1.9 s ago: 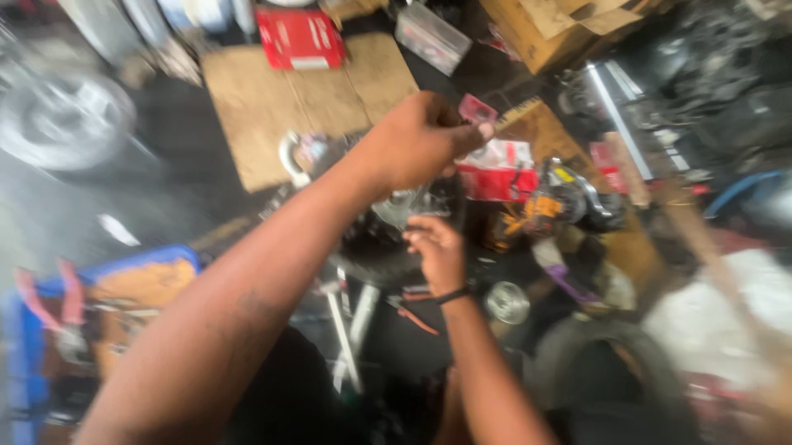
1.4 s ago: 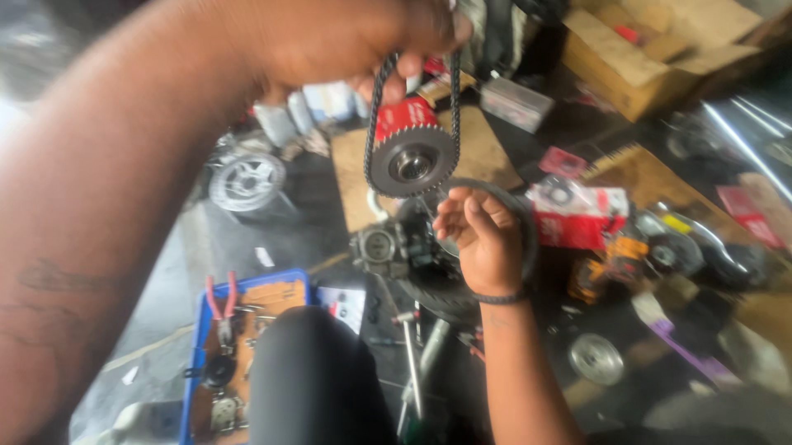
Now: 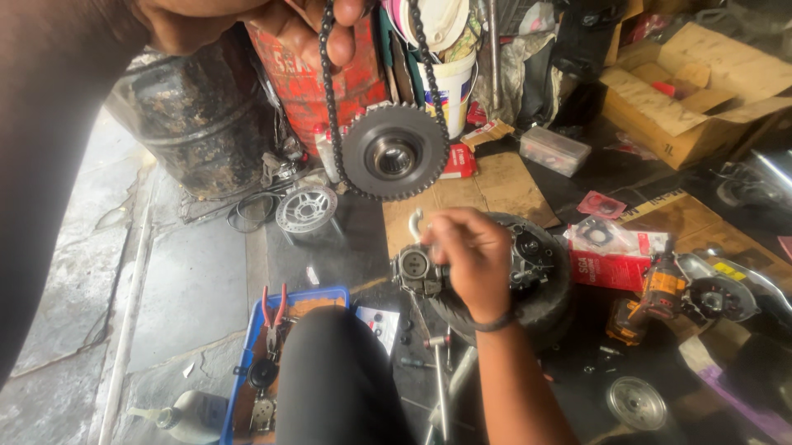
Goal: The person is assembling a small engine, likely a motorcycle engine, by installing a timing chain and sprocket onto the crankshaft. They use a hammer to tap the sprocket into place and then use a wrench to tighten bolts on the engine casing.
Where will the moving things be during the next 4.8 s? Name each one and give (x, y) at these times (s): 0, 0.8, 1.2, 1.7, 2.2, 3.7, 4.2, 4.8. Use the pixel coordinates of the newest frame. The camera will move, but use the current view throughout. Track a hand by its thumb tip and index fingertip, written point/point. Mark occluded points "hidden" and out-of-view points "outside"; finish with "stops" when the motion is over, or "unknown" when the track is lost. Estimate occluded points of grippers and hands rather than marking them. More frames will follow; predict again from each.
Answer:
toothed metal sprocket: (394, 153) (450, 184) (546, 215) (554, 256) (536, 258) (537, 261) (531, 265) (544, 271)
black timing chain loop: (330, 99) (411, 127) (525, 195) (529, 243) (513, 243) (525, 262) (521, 258) hidden
left hand: (335, 21)/(334, 36) (478, 51)/(435, 96) (592, 136)/(558, 154) (558, 204)/(559, 202) (517, 213)/(518, 222) (527, 237)/(517, 245) (525, 220)/(523, 224) (523, 222)/(526, 220)
right hand: (437, 221)/(429, 219) (475, 213)/(501, 189) (499, 223)/(569, 189) (529, 272)/(567, 234) (524, 277)/(547, 243) (521, 284)/(542, 246) (540, 275)/(539, 258) (543, 276)/(540, 265)

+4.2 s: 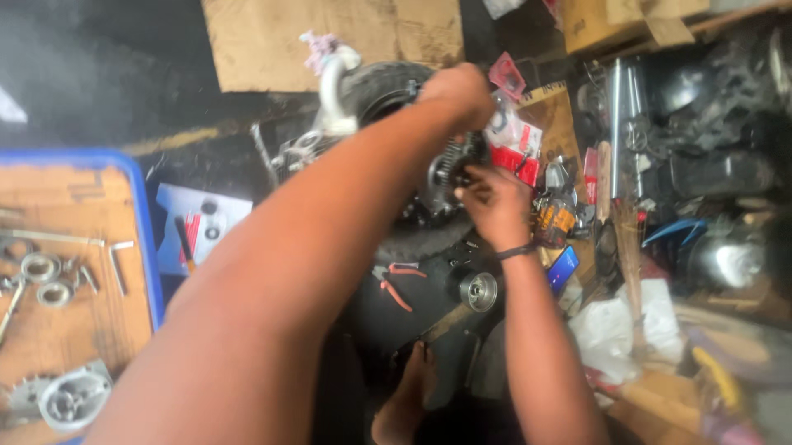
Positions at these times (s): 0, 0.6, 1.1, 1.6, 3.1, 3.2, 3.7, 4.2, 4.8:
toothed metal sprocket: (455, 173) (468, 186) (466, 186) (466, 187) hidden hidden hidden hidden hidden
left hand: (479, 104)/(468, 104) (477, 107)/(474, 99) (482, 109)/(480, 100) (483, 110)/(480, 102) (479, 105)/(483, 98) (482, 109)/(486, 100) (483, 106)/(485, 102) (491, 101)/(487, 92) (489, 99)/(486, 95)
right hand: (463, 192)/(470, 168) (463, 192)/(465, 175) (464, 193)/(462, 175) (459, 190)/(458, 173) (461, 189)/(465, 183) (471, 187)/(469, 185) (497, 182)/(482, 179) (469, 189)/(460, 187) (435, 193)/(438, 187)

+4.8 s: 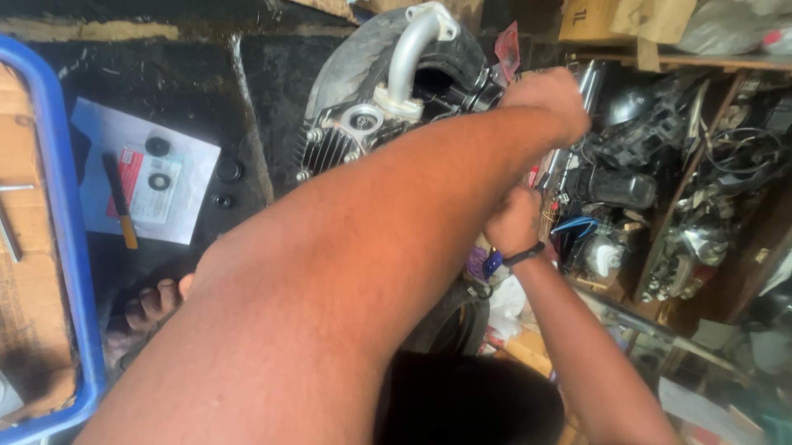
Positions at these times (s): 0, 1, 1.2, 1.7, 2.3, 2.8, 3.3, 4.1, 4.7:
toothed metal sprocket: hidden (494, 196) (493, 200) (694, 286) outside (678, 438) (648, 399) hidden hidden
black timing chain loop: hidden hidden hidden (708, 286) (689, 374) (744, 433) hidden hidden hidden
left hand: (569, 116)/(557, 106) (567, 133)/(545, 112) (563, 136)/(543, 116) (586, 113)/(586, 112) (669, 365)/(641, 326) (791, 442)/(751, 430) outside (729, 388)/(705, 367) (699, 254)/(723, 244)
right hand: (477, 196)/(481, 189) (469, 207)/(493, 171) (472, 211)/(499, 172) (632, 290)/(672, 271) outside/(719, 412) outside/(663, 401) (668, 411)/(641, 385) (582, 342)/(557, 295) (501, 354)/(492, 319)

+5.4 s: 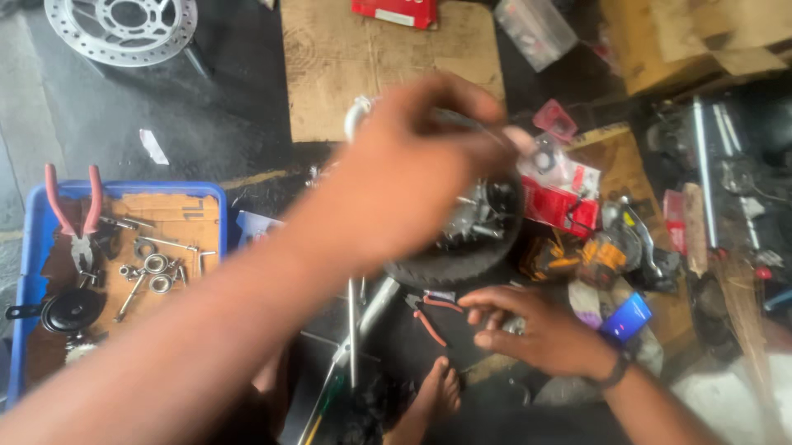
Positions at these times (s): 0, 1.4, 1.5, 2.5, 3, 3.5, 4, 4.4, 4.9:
toothed metal sprocket: hidden hidden hidden (439, 307) (488, 263) (494, 185) (486, 184) (486, 188) (492, 192)
black timing chain loop: hidden hidden hidden (440, 341) (494, 239) (479, 164) (474, 168) (472, 183) hidden
left hand: (515, 149)/(488, 133) (418, 245)/(424, 214) (422, 251)/(427, 220) (493, 297)/(483, 278) (491, 213)/(482, 187) (490, 115)/(479, 99) (488, 113)/(485, 94) (501, 107)/(504, 91) (514, 109)/(524, 96)
right hand: (478, 342)/(462, 306) (423, 330)/(437, 281) (417, 333)/(431, 283) (431, 328)/(447, 278) (488, 288)/(503, 259) (495, 199)/(508, 182) (486, 196)/(495, 178) (489, 198)/(496, 180) (488, 204)/(497, 185)

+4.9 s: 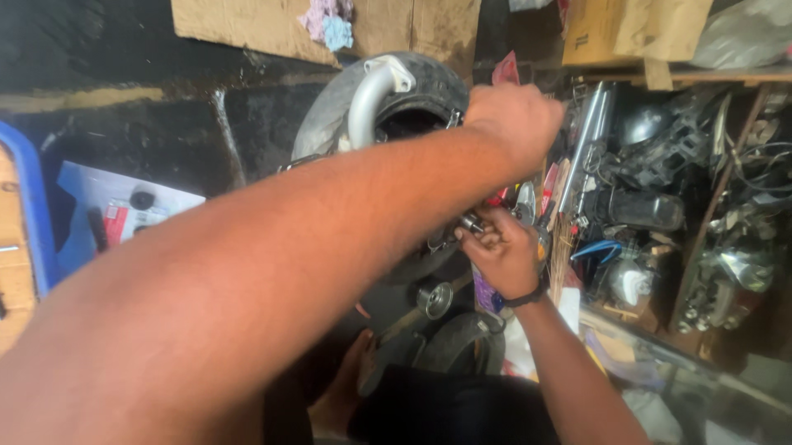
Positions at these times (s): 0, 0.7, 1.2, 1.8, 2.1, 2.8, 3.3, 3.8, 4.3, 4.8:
small metal-handled mallet: (290, 349) (290, 349) (290, 349) (290, 349) (309, 318) (511, 286) (515, 272) (491, 273) (498, 281) (517, 289)
left hand: (527, 146)/(537, 128) (534, 144)/(529, 116) (533, 145)/(523, 105) (523, 168)/(511, 150) (507, 174)/(504, 164) (527, 197)/(530, 169) (480, 213)/(510, 180) (485, 210)/(516, 176) (483, 198)/(505, 175) (493, 199)/(509, 171)
right hand: (462, 234)/(474, 213) (555, 229)/(572, 201) (594, 248)/(605, 186) (359, 352)/(362, 349) (297, 337)/(310, 304) (483, 323)/(510, 294) (482, 293)/(512, 270) (466, 297)/(497, 276) (461, 302)/(490, 279) (479, 305)/(507, 283)

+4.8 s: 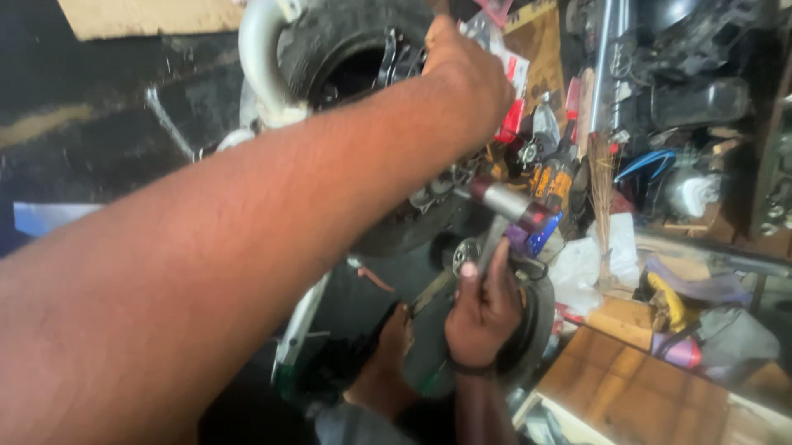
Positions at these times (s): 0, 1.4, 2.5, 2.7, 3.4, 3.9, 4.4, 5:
toothed metal sprocket: (445, 180) (445, 180) (442, 151) (444, 149) (433, 149) (437, 156) (478, 275) (528, 421)
black timing chain loop: hidden (434, 135) (433, 133) (430, 143) hidden hidden hidden (510, 402)
small metal-handled mallet: (495, 235) (390, 311) (364, 293) (364, 293) (364, 293) (364, 293) (364, 293) hidden
left hand: (458, 135)/(475, 97) (507, 69)/(493, 40) (513, 60)/(503, 38) (521, 56)/(508, 31) (516, 71)/(503, 51) (504, 94)/(496, 72) (531, 91)/(522, 72) (506, 423)/(519, 391)
right hand: (463, 259)/(491, 229) (395, 332)/(398, 325) (418, 171)/(450, 120) (417, 169)/(449, 112) (399, 158)/(408, 112) (405, 168)/(418, 118) (533, 358)/(536, 301) outside/(493, 408)

